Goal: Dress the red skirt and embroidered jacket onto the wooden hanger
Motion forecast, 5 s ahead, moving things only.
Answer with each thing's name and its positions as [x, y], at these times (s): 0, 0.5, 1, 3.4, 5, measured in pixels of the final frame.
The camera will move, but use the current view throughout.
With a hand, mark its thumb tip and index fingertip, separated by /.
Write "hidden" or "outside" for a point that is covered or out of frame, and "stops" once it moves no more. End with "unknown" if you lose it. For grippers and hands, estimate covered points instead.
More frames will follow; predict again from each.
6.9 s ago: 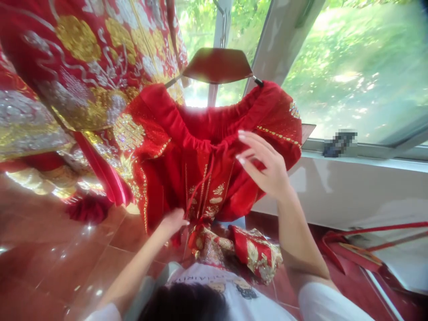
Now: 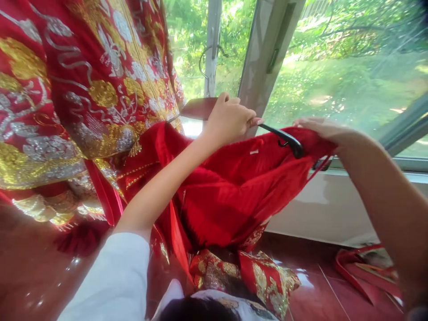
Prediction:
left hand: [258, 116]/[243, 128] [255, 112]/[243, 123] [256, 119]/[247, 116] [169, 150]/[153, 139] [143, 168]/[139, 159]

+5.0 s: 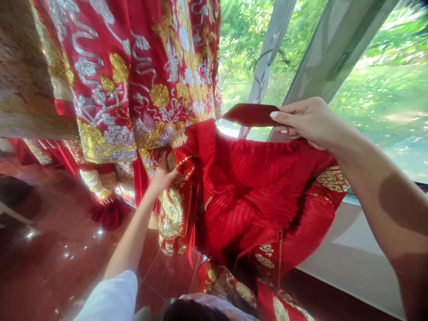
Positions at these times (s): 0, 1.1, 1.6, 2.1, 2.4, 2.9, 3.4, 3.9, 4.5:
red drawstring skirt: [244, 196] [243, 193] [236, 188] [241, 189] [244, 191] [246, 192] [249, 191] [245, 189] [248, 183]
wooden hanger: [253, 114] [245, 111] [246, 110] [256, 110] [255, 111] [255, 111] [259, 112] stops
left hand: [177, 161]/[174, 153] [295, 113]/[277, 125] [297, 112]/[284, 125] [211, 122]/[198, 132] [213, 109]/[190, 125] [214, 121]/[204, 132] [204, 140]/[205, 133] [225, 199]/[219, 193] [223, 246]/[227, 249]
right hand: [269, 116]/[268, 124] [345, 124]/[349, 133] [277, 161]/[275, 152] [264, 113]/[272, 125] [263, 113]/[271, 122] [278, 132]/[281, 128] [310, 153]/[314, 139] [276, 213]/[280, 231] [233, 205]/[239, 221]

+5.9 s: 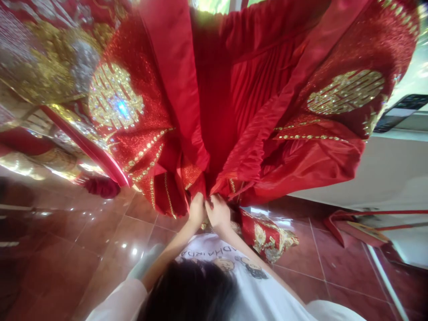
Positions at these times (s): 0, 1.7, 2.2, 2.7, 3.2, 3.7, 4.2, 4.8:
red drawstring skirt: [224, 125] [227, 126] [221, 129] [223, 124] [228, 124] [227, 126] [232, 123] [252, 121]
right hand: [209, 200]/[208, 201] [206, 193]/[207, 204] [210, 189]/[208, 200] [222, 172]/[220, 187] [213, 176]/[214, 179] [205, 204]/[212, 217] [212, 203]/[235, 221] [231, 220]/[244, 235]

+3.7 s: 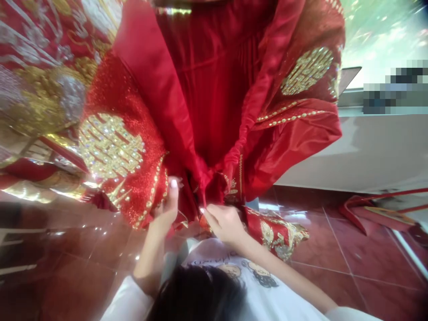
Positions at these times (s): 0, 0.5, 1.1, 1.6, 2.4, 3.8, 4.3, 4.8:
red drawstring skirt: [214, 129] [215, 128] [230, 125] [239, 116] [233, 124] [224, 119] [220, 118] [215, 125]
right hand: [203, 208]/[212, 221] [205, 208]/[230, 223] [229, 222]/[246, 236] [238, 221]/[239, 230] [225, 136]/[230, 154] [230, 161]/[223, 158] [233, 137]/[227, 140] [220, 168]/[213, 173]

